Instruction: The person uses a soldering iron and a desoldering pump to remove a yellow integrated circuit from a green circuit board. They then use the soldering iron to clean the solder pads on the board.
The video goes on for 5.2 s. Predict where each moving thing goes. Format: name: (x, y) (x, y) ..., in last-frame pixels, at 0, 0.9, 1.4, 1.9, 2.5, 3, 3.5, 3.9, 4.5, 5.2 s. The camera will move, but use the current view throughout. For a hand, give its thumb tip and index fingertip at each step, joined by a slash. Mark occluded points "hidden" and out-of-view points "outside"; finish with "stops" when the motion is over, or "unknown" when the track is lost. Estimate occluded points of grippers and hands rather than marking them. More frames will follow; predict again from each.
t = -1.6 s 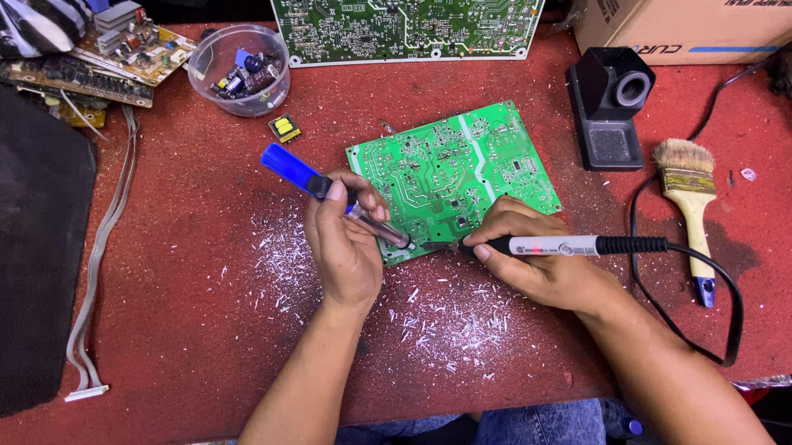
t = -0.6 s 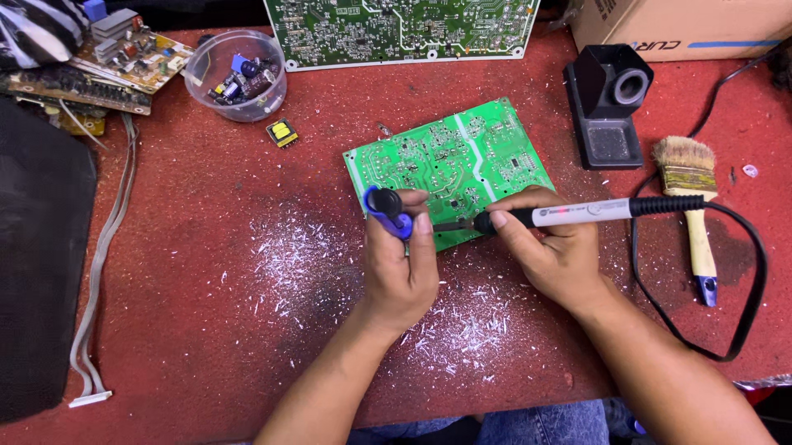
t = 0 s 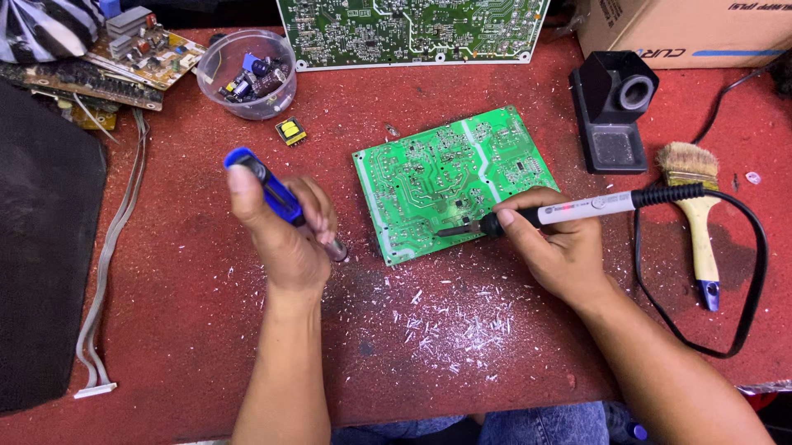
blue desoldering pump: (290, 208) (323, 192) (343, 197) (342, 197) (345, 199) (348, 201) (373, 203) (350, 202) (282, 198) (321, 194)
white and black soldering iron: (569, 213) (564, 209) (558, 212) (553, 218) (550, 228) (549, 229) (566, 206) (579, 197) (558, 211) (553, 215)
left hand: (230, 179)/(315, 219) (298, 177)/(328, 158) (322, 183)/(351, 167) (326, 184)/(353, 172) (328, 186)/(356, 173) (339, 192)/(357, 174) (392, 199)/(394, 181) (369, 194)/(361, 166) (266, 173)/(267, 149) (311, 184)/(322, 157)
right hand: (501, 212)/(499, 210) (496, 210)/(498, 206) (490, 215)/(491, 212) (489, 219)/(489, 215) (483, 233)/(484, 226) (482, 235)/(480, 229) (502, 209)/(498, 201) (517, 195)/(516, 187) (492, 214)/(493, 207) (486, 218)/(489, 211)

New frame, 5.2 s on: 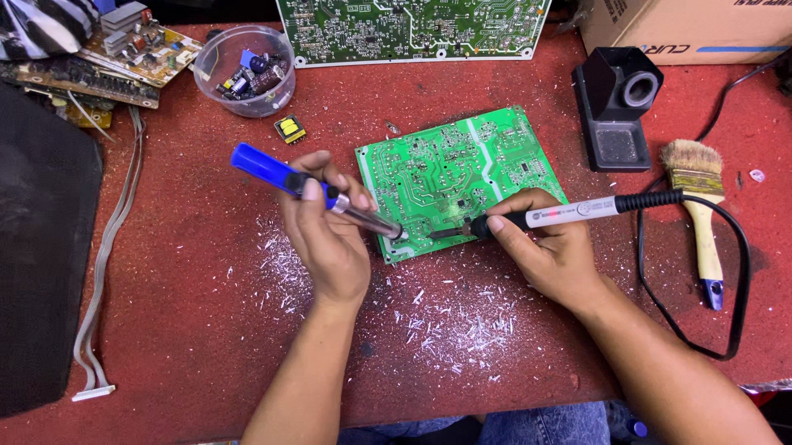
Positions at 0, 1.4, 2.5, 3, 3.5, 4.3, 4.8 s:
blue desoldering pump: (322, 195) (345, 200) (323, 201) (281, 198) (299, 197) (336, 200) (336, 200)
white and black soldering iron: (557, 215) (551, 231) (579, 200) (563, 213) (559, 218) (551, 228) (548, 229)
left hand: (312, 185)/(323, 157) (362, 196)/(352, 165) (347, 190)/(339, 164) (267, 173)/(285, 153) (279, 180)/(286, 152) (344, 189)/(337, 161) (347, 190)/(340, 161)
right hand: (489, 218)/(492, 211) (484, 237)/(483, 230) (515, 200)/(514, 194) (494, 216)/(496, 208) (488, 221)/(490, 215) (483, 232)/(483, 224) (478, 236)/(480, 222)

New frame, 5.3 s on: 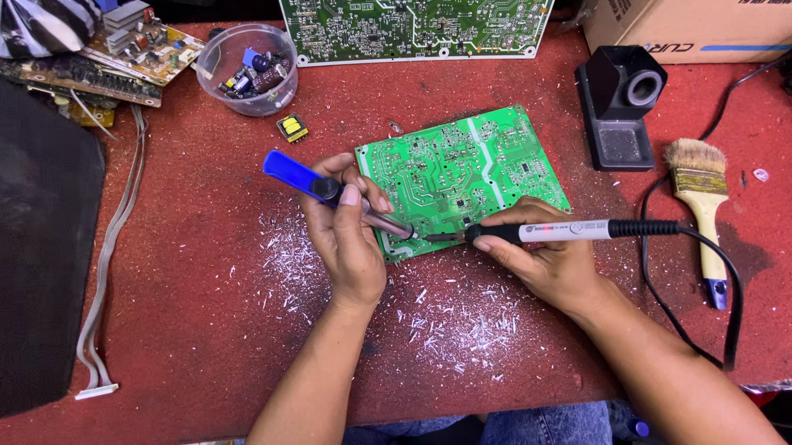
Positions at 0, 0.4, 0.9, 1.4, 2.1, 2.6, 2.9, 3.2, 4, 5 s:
blue desoldering pump: (342, 199) (347, 199) (350, 199) (342, 201) (345, 197) (346, 198) (346, 199) (342, 200) (369, 208) (293, 196)
white and black soldering iron: (551, 231) (547, 251) (545, 252) (547, 251) (550, 220) (550, 229) (551, 230) (553, 228) (581, 206) (565, 221)
left hand: (353, 190)/(344, 160) (362, 190)/(358, 162) (367, 192)/(365, 168) (369, 190)/(352, 166) (368, 189)/(354, 166) (372, 191)/(358, 167) (370, 191)/(359, 167) (365, 189)/(351, 168) (405, 204)/(396, 182) (278, 174)/(275, 144)
right hand: (477, 239)/(481, 222) (474, 250)/(474, 236) (471, 255)/(471, 240) (475, 257)/(469, 244) (485, 233)/(488, 216) (487, 235)/(492, 222) (487, 237)/(490, 224) (489, 234)/(492, 220) (516, 204)/(523, 191) (494, 227)/(500, 217)

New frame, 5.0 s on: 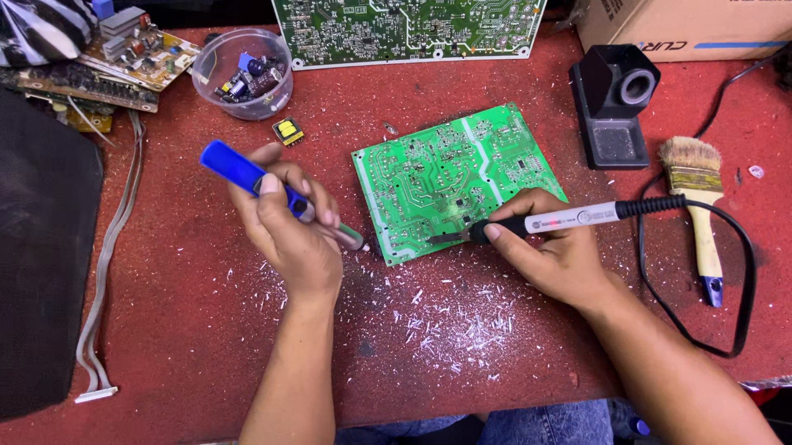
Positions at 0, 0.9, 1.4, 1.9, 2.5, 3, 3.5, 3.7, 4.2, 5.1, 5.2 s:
blue desoldering pump: (287, 199) (337, 191) (339, 191) (350, 189) (351, 193) (422, 203) (270, 193) (269, 197) (238, 207) (325, 166) (325, 164)
white and black soldering iron: (558, 220) (553, 226) (548, 250) (547, 241) (551, 231) (591, 220) (583, 224) (562, 221) (573, 174) (553, 204) (552, 204)
left hand: (271, 178)/(269, 148) (348, 181)/(340, 156) (348, 183)/(343, 158) (364, 183)/(355, 151) (373, 184)/(358, 153) (446, 205)/(442, 175) (253, 199)/(309, 191) (237, 180)/(308, 212) (237, 198)/(201, 163) (338, 163)/(338, 137) (336, 168)/(313, 131)
right hand: (488, 227)/(494, 217) (484, 232)/(492, 217) (474, 247)/(498, 237) (480, 237)/(501, 238) (484, 228)/(498, 230) (516, 204)/(534, 203) (505, 218)/(520, 213) (489, 222)/(499, 210) (529, 180)/(517, 175) (497, 215)/(495, 205) (497, 215)/(495, 205)

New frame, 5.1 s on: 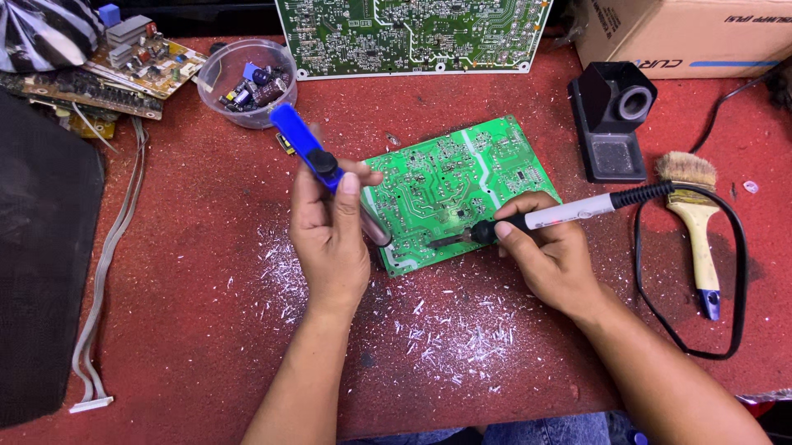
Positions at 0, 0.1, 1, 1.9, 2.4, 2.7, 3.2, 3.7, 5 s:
blue desoldering pump: (333, 177) (333, 174) (364, 196) (357, 195) (362, 197) (368, 197) (410, 214) (287, 207) (328, 210)
white and black soldering iron: (554, 216) (554, 216) (553, 214) (551, 228) (552, 222) (554, 217) (576, 216) (562, 238) (550, 247)
left hand: (346, 174)/(345, 149) (344, 179)/(322, 142) (374, 200)/(370, 165) (376, 196)/(361, 160) (381, 201)/(366, 163) (387, 204)/(373, 165) (436, 226)/(436, 197) (251, 184)/(309, 196) (272, 186)/(305, 166)
right hand: (500, 227)/(498, 216) (500, 227)/(498, 216) (501, 230)/(497, 223) (495, 240)/(490, 230) (496, 233)/(495, 224) (501, 228)/(499, 220) (516, 217)/(516, 209) (499, 241)/(501, 231) (490, 243)/(483, 218)

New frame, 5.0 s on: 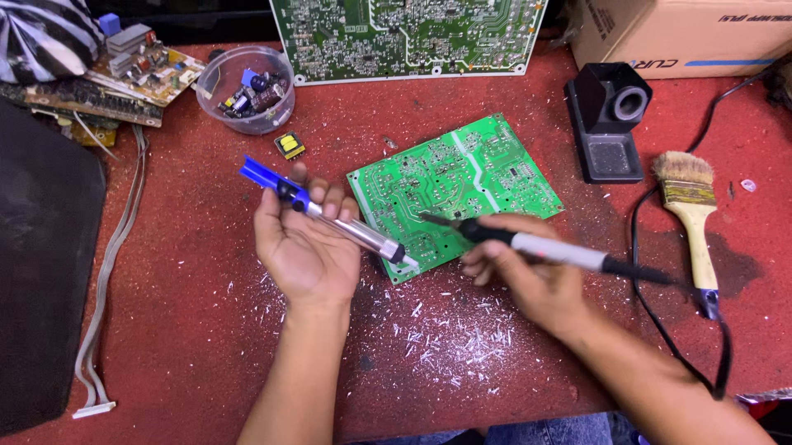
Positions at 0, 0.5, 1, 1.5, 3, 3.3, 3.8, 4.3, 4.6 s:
blue desoldering pump: (324, 214) (324, 219) (325, 220) (294, 209) (343, 206) (338, 204) (346, 203) (324, 230) (316, 224)
white and black soldering iron: (544, 247) (479, 280) (478, 281) (560, 245) (543, 243) stops
left hand: (268, 192)/(301, 171) (258, 210)/(305, 176) (260, 218)/(312, 180) (258, 202)/(289, 169) (356, 203)/(355, 178) (361, 201)/(347, 175) (362, 201)/(359, 175) (251, 251)/(351, 239) (288, 197)/(315, 173)
right hand: (485, 244)/(478, 220) (439, 283)/(448, 242) (437, 276)/(446, 240) (501, 249)/(494, 233) (484, 243)/(478, 239) stops

